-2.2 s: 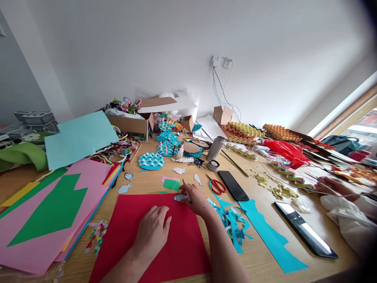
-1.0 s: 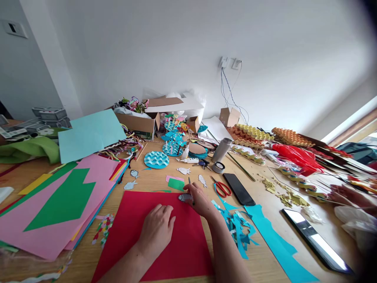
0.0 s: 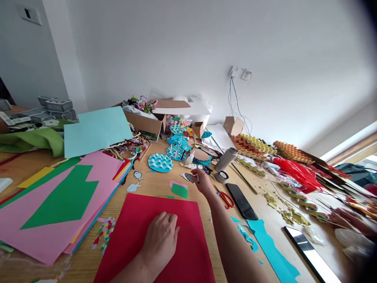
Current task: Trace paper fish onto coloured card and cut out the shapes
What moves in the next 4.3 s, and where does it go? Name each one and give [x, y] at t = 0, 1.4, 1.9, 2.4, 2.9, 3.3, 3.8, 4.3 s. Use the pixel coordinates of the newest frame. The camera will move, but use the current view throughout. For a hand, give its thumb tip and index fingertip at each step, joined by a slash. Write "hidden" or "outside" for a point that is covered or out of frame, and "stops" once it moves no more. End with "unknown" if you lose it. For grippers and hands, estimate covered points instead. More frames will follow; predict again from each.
grey pen: [197, 174] outside outside [230, 233] [222, 230] stops
red-handled scissors: [224, 197] [224, 197] [224, 197] [224, 197] [222, 197] [222, 193] [201, 212] [211, 205]
left hand: [173, 225]/[177, 226] [175, 231]/[177, 228] [175, 231]/[177, 231] [175, 231]/[177, 228] [176, 231]/[177, 231] [176, 231]/[177, 233] [175, 205]/[176, 201] [175, 206]/[176, 201]
right hand: [195, 177]/[191, 173] [195, 273]/[199, 256] [197, 276]/[203, 253] [223, 247]/[210, 228] [225, 197]/[224, 198] [222, 198]/[222, 197] [203, 212]/[204, 216] [210, 205]/[213, 209]

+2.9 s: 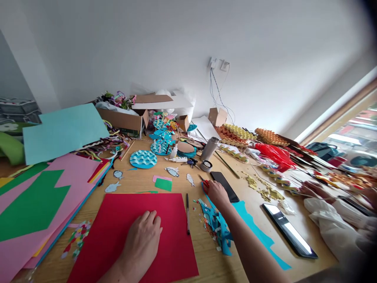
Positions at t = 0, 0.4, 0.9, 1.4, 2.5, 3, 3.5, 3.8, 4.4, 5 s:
red-handled scissors: [205, 185] [204, 181] [185, 202] [193, 194] [188, 195] [194, 193] [209, 192] [206, 192] [200, 196] [197, 197]
red card sheet: [140, 236] [140, 236] [140, 236] [140, 236] [150, 233] [151, 232] [150, 231] stops
left hand: [156, 223]/[159, 223] [157, 223]/[159, 225] [157, 198]/[158, 194] [158, 199]/[159, 194] [159, 201]/[161, 191] [158, 193]/[161, 191] [158, 191]/[160, 191] [158, 189]/[159, 189] stops
right hand: [208, 185]/[207, 186] [204, 186]/[204, 185] [186, 202]/[188, 205] [193, 194]/[195, 197] [181, 197]/[185, 196] [183, 193]/[189, 193] [197, 194]/[207, 197] [195, 197]/[211, 196] [192, 203]/[208, 196] [190, 206]/[206, 196]

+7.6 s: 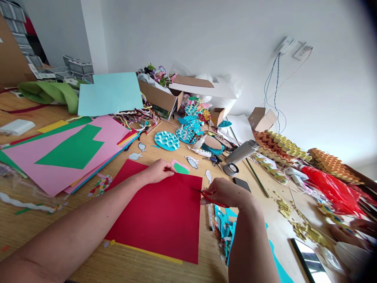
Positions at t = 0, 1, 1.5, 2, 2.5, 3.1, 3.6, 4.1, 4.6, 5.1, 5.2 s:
red-handled scissors: [210, 196] [208, 195] [207, 194] [205, 193] [202, 194] [201, 193] [200, 192] stops
right hand: [199, 201]/[220, 199] [197, 202]/[217, 199] [199, 202]/[217, 199] [196, 200]/[215, 199] [193, 201]/[212, 199] [195, 202]/[213, 195] [193, 200]/[210, 197] [193, 198]/[210, 196] [191, 197]/[206, 199] stops

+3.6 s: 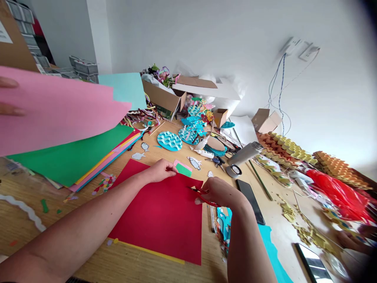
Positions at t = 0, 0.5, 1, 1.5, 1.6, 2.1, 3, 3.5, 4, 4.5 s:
red-handled scissors: [203, 193] [202, 193] [201, 193] [201, 193] [201, 193] [198, 192] [197, 191] stops
right hand: [195, 202]/[213, 199] [195, 199]/[213, 197] [193, 198]/[208, 200] [195, 199]/[209, 200] [194, 198]/[208, 200] [191, 198]/[204, 198] [190, 196]/[204, 197] [190, 197]/[204, 197] [189, 196]/[203, 197] [187, 193]/[201, 196]

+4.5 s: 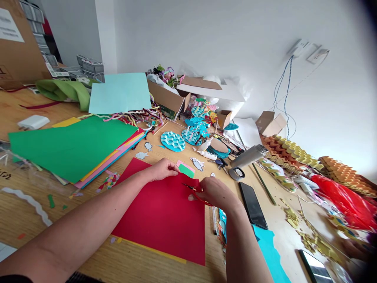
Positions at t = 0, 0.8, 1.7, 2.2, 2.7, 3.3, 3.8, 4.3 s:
red-handled scissors: [197, 191] [207, 194] [215, 179] [216, 179] [217, 179] [218, 179] [216, 179] [214, 178]
red card sheet: [165, 208] [165, 209] [190, 183] [197, 183] [200, 182] [202, 183] [199, 185] [197, 187]
left hand: [179, 175]/[181, 176] [180, 175]/[180, 175] [201, 149]/[196, 148] [208, 149]/[200, 151] [208, 151]/[204, 151] [212, 154]/[205, 152] stops
right hand: [190, 194]/[204, 197] [200, 197]/[214, 202] [206, 179]/[218, 189] [208, 178]/[220, 187] [209, 178]/[221, 187] [210, 178]/[221, 187] [206, 178]/[218, 185] [207, 179]/[218, 186]

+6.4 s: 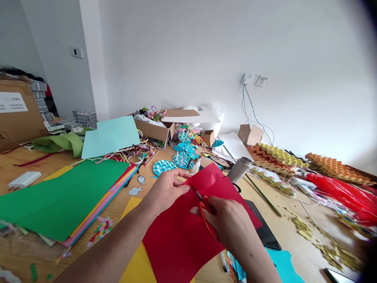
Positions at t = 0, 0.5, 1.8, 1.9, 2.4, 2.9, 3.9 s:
red-handled scissors: [204, 204] [205, 205] [204, 208] [204, 208] [204, 208] [204, 209] [243, 189]
red card sheet: [184, 226] [183, 228] [177, 233] [177, 233] [176, 233] [175, 233] [182, 238]
left hand: [194, 187]/[192, 180] [191, 188]/[195, 165] [189, 198]/[201, 190] [189, 198]/[201, 190] [189, 199]/[201, 191] [188, 201]/[201, 193] [191, 210]/[208, 205]
right hand: [195, 203]/[212, 218] [195, 203]/[216, 219] [194, 209]/[211, 221] [193, 210]/[212, 221] [194, 211]/[211, 222] [196, 210]/[212, 223] [224, 188]/[225, 182]

